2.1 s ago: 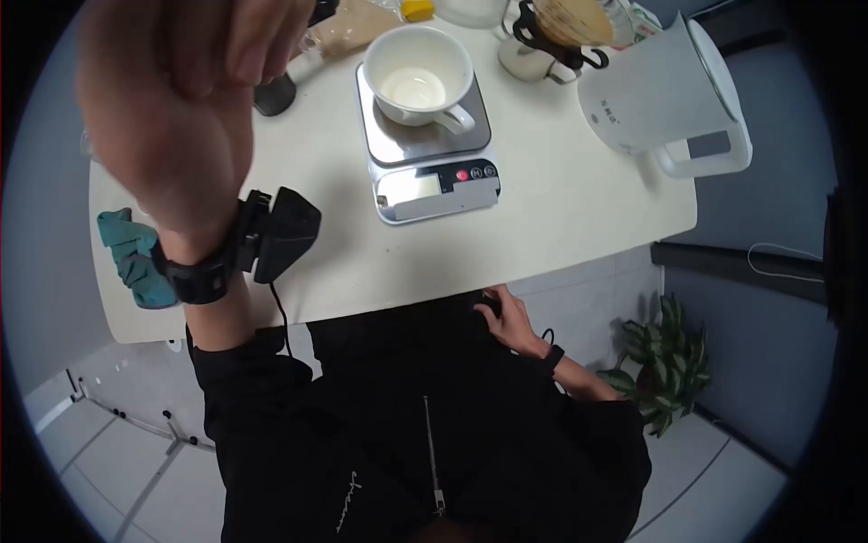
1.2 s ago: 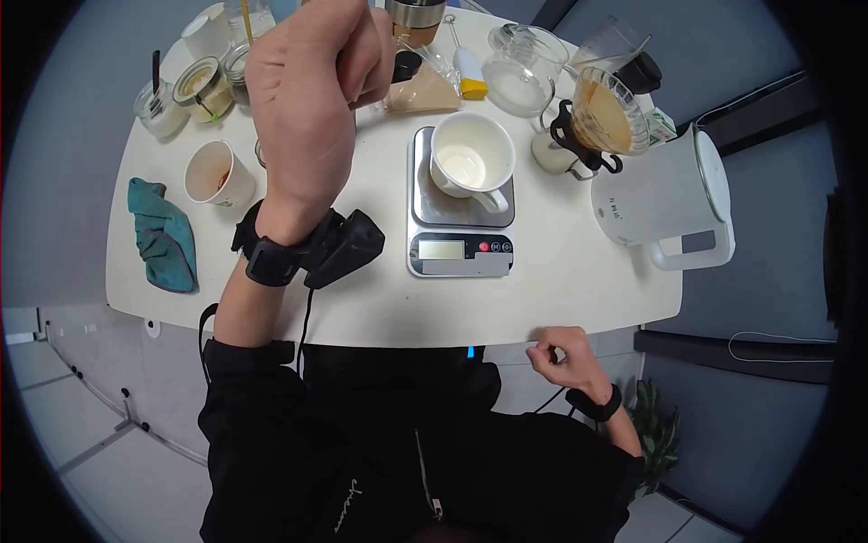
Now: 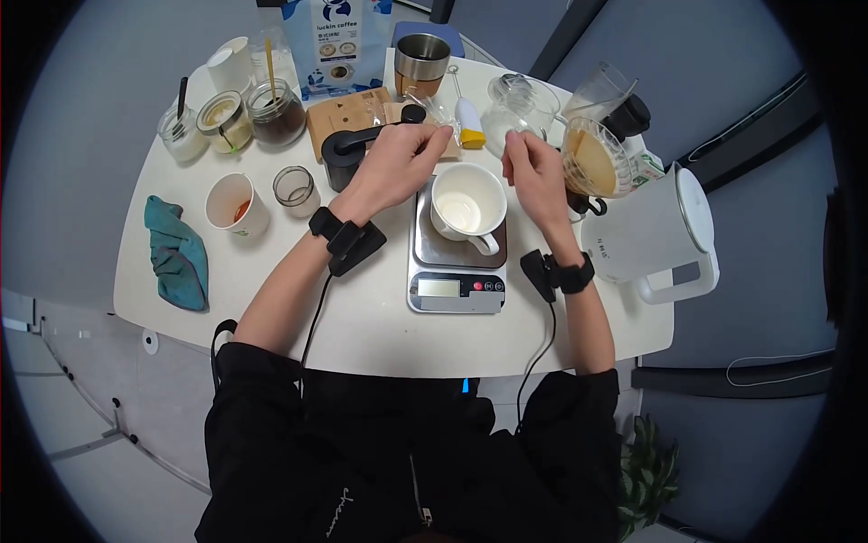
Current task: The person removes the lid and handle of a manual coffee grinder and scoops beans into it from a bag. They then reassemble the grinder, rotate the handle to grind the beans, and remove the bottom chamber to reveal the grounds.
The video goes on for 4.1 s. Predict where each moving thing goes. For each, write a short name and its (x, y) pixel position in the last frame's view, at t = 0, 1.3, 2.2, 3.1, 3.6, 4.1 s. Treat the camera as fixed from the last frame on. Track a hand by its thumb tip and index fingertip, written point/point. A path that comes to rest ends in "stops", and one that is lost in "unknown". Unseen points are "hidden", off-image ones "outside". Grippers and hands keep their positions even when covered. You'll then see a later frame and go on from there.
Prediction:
left hand: (449, 132)/(426, 154) (431, 153)/(407, 171) stops
right hand: (509, 133)/(506, 163) (483, 156)/(493, 167) stops

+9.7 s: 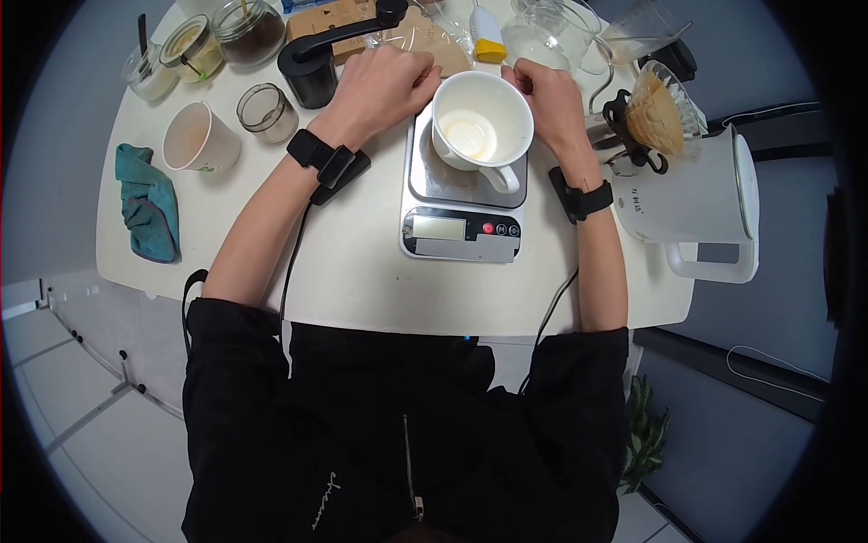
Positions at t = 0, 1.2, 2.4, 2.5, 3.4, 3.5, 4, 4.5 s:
black coffee grinder body: (312, 84) (312, 84) (378, 79) (376, 81) (342, 61) (342, 63) (341, 69) (341, 72)
glass grounds chamber: (269, 114) (269, 114) (327, 80) (324, 82) (319, 101) stops
black grinder crank handle: (347, 31) (347, 31) (402, 48) (400, 50) (378, 7) (376, 7) (372, 22) (367, 27)
round black grinder lid: (305, 58) (305, 58) (378, 53) (376, 55) (332, 25) (329, 28) (329, 39) (330, 41)
right hand: (504, 72)/(518, 89) (308, 40)/(302, 4) (377, 78)/(361, 40) (375, 81)/(358, 41) (321, 63)/(288, 17) (321, 72)/(283, 23) (307, 84)/(297, 27) (306, 90)/(301, 31)

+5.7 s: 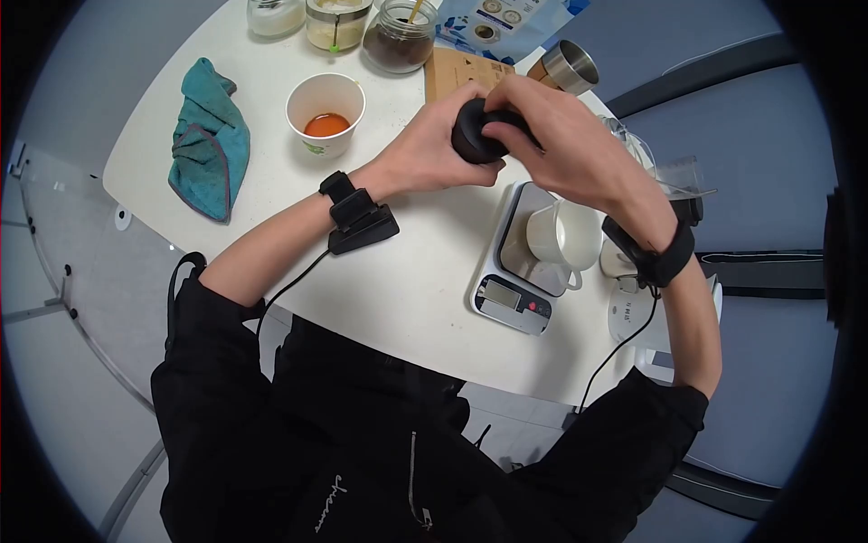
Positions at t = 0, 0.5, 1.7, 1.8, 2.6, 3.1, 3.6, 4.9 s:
black grinder crank handle: (509, 121) hidden hidden hidden (611, 176) (585, 114) (565, 76) (511, 121)
round black grinder lid: (481, 129) (479, 130) (469, 130) (471, 131) (471, 121) (471, 127) (538, 103) (463, 199)
left hand: (499, 173)/(494, 122) (494, 173)/(497, 112) (499, 176)/(493, 115) (500, 176)/(493, 115) (495, 171)/(492, 107) (493, 169)/(489, 108) (489, 156)/(478, 102) (483, 155)/(476, 104)
right hand: (499, 125)/(497, 106) (512, 148)/(485, 95) (508, 140)/(486, 111) (509, 139)/(488, 110) (504, 147)/(476, 99) (506, 140)/(478, 104) (539, 71)/(536, 67) (495, 139)/(486, 120)

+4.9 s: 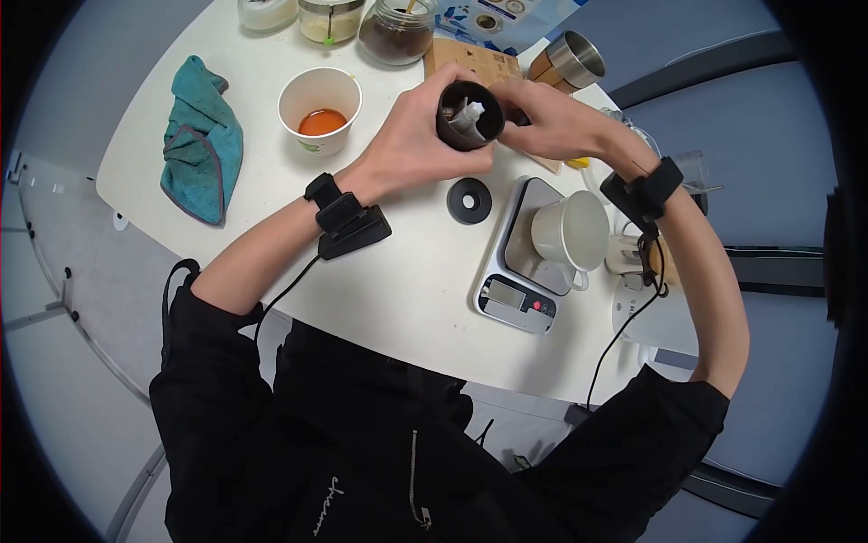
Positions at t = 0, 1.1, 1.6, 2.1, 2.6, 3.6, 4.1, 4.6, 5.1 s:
black grinder crank handle: (517, 117) (473, 192) (504, 184) (491, 192) (497, 179) (516, 171) stops
blue coffee bean bag: (499, 22) (499, 22) (499, 22) (499, 22) (499, 22) outside (504, 14) (511, 25) (515, 31)
right hand: (498, 134)/(489, 114) (486, 212)/(476, 179) (507, 194)/(498, 170) (505, 195)/(492, 188) (502, 172)/(497, 166) outside (546, 75)/(532, 58) (565, 72)/(554, 48) (581, 73)/(595, 71)

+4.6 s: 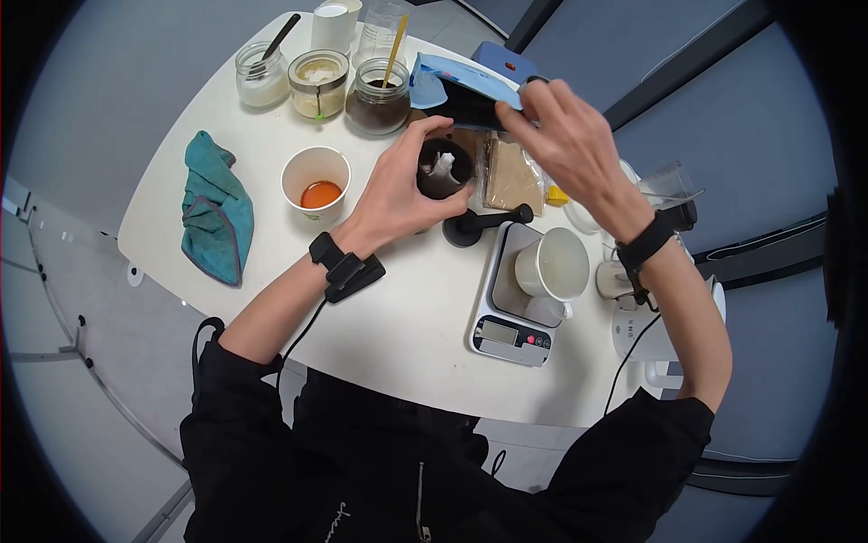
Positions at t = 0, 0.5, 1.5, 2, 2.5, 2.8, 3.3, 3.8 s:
long-handled metal spoon: hidden hidden hidden (523, 108) (509, 108) (512, 113) (534, 132) (542, 167)
right hand: (521, 124)/(506, 104) (536, 121)/(547, 116) (533, 117)/(542, 110) (564, 109)/(566, 102) (578, 116)/(580, 116) (583, 124)/(583, 132) (614, 151)/(608, 166) (640, 203)/(634, 205)

